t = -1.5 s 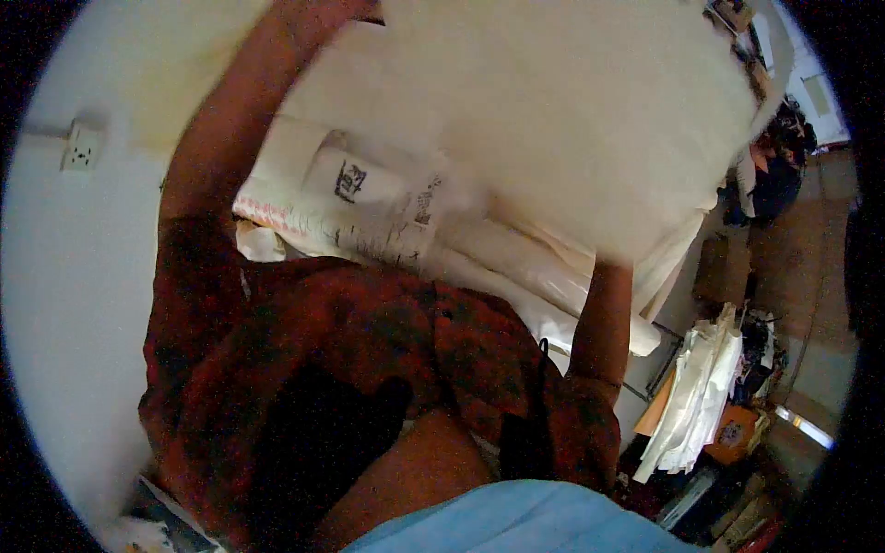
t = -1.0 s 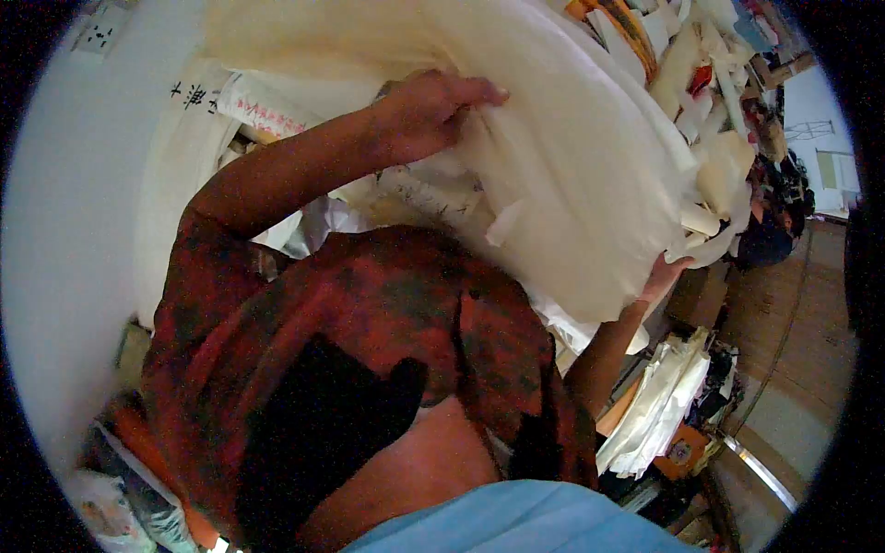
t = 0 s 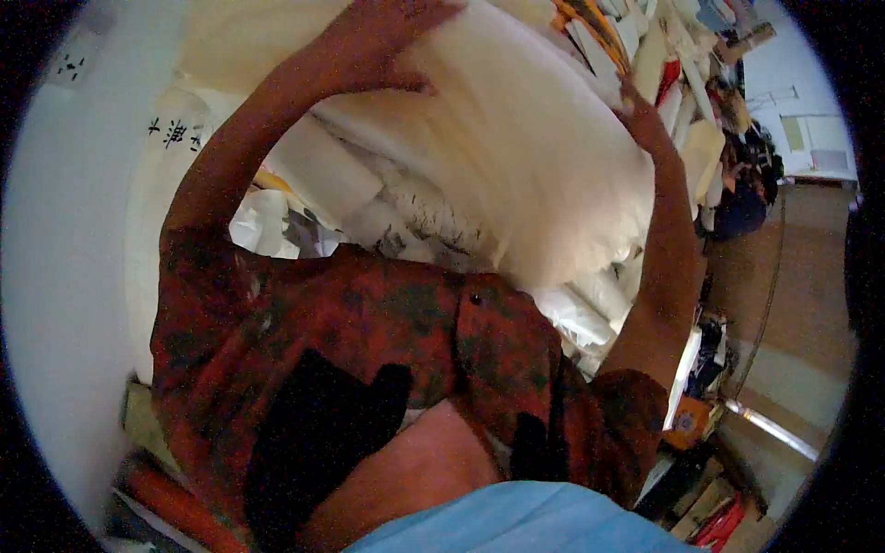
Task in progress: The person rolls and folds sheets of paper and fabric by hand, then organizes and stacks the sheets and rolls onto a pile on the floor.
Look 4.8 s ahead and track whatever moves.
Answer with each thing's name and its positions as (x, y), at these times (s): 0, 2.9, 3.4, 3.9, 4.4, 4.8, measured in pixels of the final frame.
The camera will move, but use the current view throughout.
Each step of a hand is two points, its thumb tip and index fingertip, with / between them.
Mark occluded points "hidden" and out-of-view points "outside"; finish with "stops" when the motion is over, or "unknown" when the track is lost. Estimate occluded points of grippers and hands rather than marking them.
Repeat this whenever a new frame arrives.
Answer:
large cream paper sheet: (519, 138) hidden hidden (726, 108) (712, 131) (640, 142)

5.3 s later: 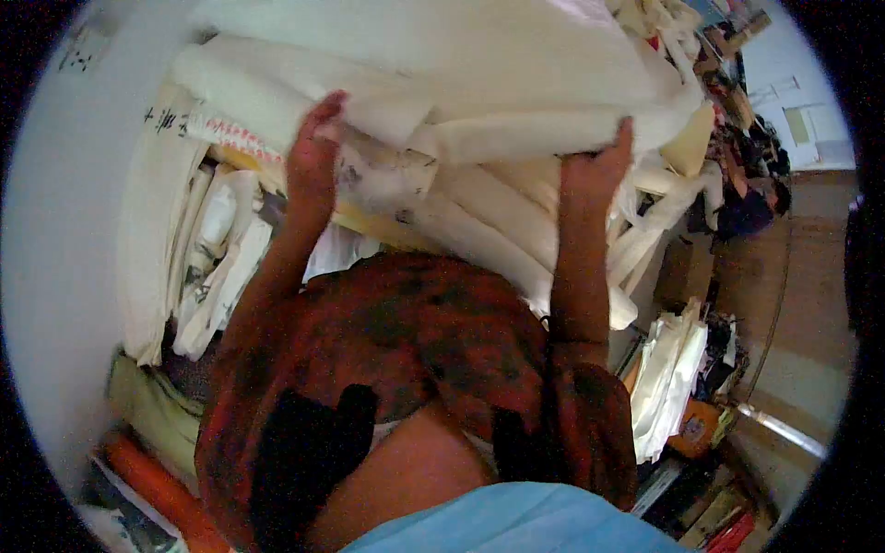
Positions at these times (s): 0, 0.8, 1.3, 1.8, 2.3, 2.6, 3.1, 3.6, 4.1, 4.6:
large cream paper sheet: (512, 83) (501, 101) (513, 110) (524, 123) (539, 103) (547, 95) (569, 116) outside (404, 3) (496, 59)
left hand: (337, 131)/(335, 100) (397, 118)/(405, 53) (436, 119)/(458, 97) (463, 117)/(493, 89) (498, 101)/(511, 70) (521, 82)/(524, 51) (508, 67)/(532, 53) outside outside outside
right hand: (626, 118)/(607, 97) (559, 183)/(572, 138) (561, 182)/(568, 154) (563, 160)/(566, 159) (573, 146)/(577, 128) (569, 147)/(582, 129) (601, 123)/(597, 108) (579, 68)/(594, 13) (505, 58)/(494, 16) (630, 241)/(662, 242)

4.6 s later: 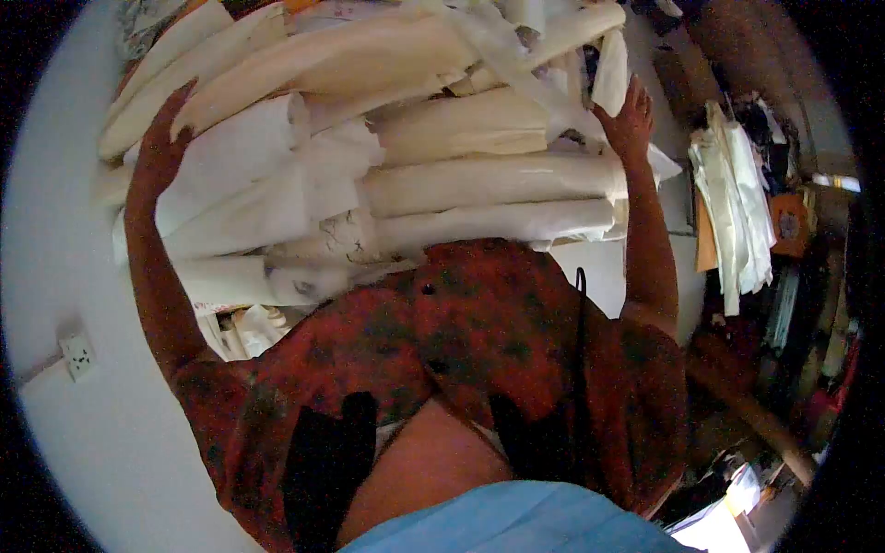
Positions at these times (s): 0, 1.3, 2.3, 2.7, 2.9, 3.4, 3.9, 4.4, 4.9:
clear plastic sleeve: (519, 69) (700, 174) (639, 293) (655, 279) (662, 255) (739, 282) (744, 187) (738, 122) (691, 80)
left hand: (183, 131)/(192, 83) (599, 229)/(593, 87) (590, 266)/(643, 242) (638, 267)/(665, 253) (657, 252)/(670, 233) (716, 289)/(711, 258) (751, 196)/(741, 181) (725, 131)/(723, 106) (679, 93)/(673, 81)
right hand: (595, 105)/(628, 81) (682, 182)/(663, 118) (579, 277)/(575, 267) (671, 285)/(652, 269) (696, 297)/(704, 257) (733, 272)/(728, 264) (764, 207)/(753, 187) (732, 126)/(728, 114) (689, 81)/(685, 83)

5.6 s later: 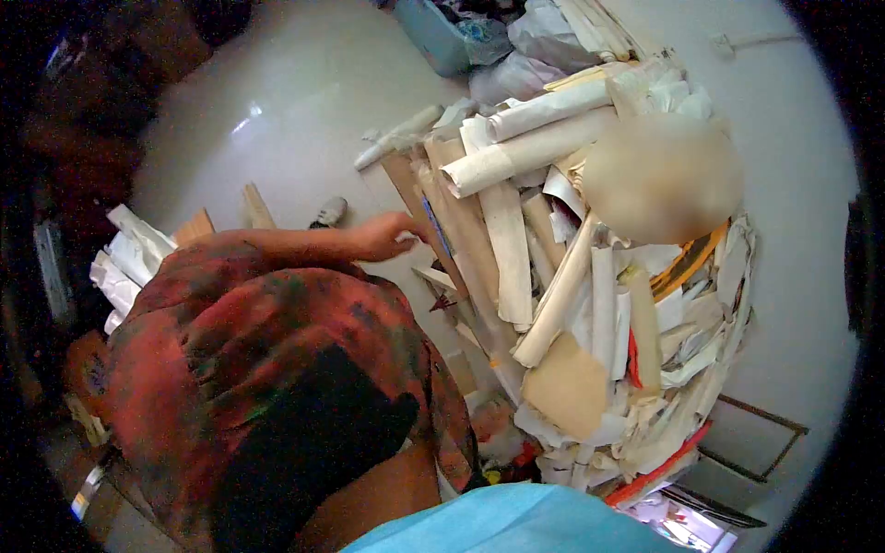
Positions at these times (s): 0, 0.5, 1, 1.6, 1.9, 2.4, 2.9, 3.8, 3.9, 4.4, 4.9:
clear plastic sleeve: (418, 265) (435, 175) (444, 140) hidden hidden hidden hidden hidden hidden hidden hidden
plastic-wrapped cream paper roll: (398, 135) (398, 135) (398, 135) (398, 135) (398, 135) (398, 135) (398, 135) (398, 135) (398, 135) (398, 135) (421, 140)
rolled paper with black ink painting: (452, 116) (452, 116) (452, 116) (452, 116) (452, 116) (452, 116) (452, 116) (464, 141) (465, 138) (464, 150) (468, 140)
left hand: (415, 244)/(426, 242) (339, 111)/(347, 111) (352, 89)/(359, 90) (404, 24)/(407, 29) (427, 15)/(428, 21) (414, 69)/(412, 71) (393, 100)/(393, 105) (408, 127)/(408, 132) (409, 128)/(409, 132) (415, 142)/(411, 133) (423, 141)/(416, 140)
right hand: (491, 382)/(483, 385) (444, 187)/(440, 191) (443, 137)/(442, 133) (422, 98)/(429, 93) (446, 96)/(456, 91) (458, 120)/(468, 124) (435, 136)/(454, 135) (454, 149)/(461, 155) (458, 151)/(468, 154) (454, 159)/(459, 165) (462, 149)/(472, 156)

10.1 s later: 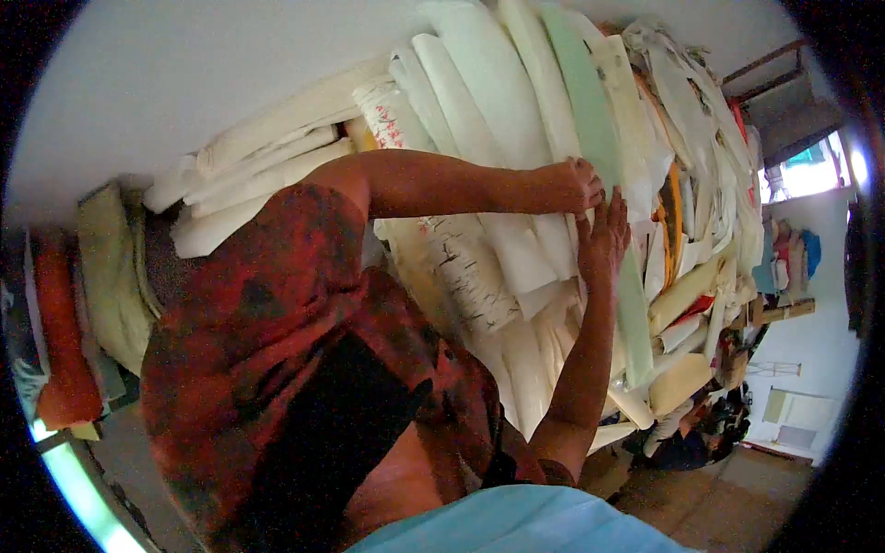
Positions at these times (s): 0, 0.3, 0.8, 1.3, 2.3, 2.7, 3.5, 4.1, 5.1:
long cream and green folded paper with calligraphy: (595, 152) (592, 157) (562, 181) stops
loose white paper roll: (256, 166) (256, 166) (256, 166) (256, 166) (238, 149) (247, 159) (259, 162) (275, 146) (294, 144)
left hand: (581, 197)/(589, 191) (546, 190)/(572, 185) (293, 208)/(294, 178) (281, 181)/(261, 146) (233, 103)/(236, 82) (213, 115)/(218, 96) (244, 179)/(235, 143) (245, 165)/(242, 134) (249, 154)/(252, 133)
right hand: (584, 213)/(606, 189) (603, 211)/(628, 188) (499, 241)/(514, 212) (358, 237)/(358, 226) (361, 214)/(361, 197) (342, 158)/(331, 163) (318, 124)/(308, 129) (305, 129)/(303, 138) (298, 134)/(297, 133)

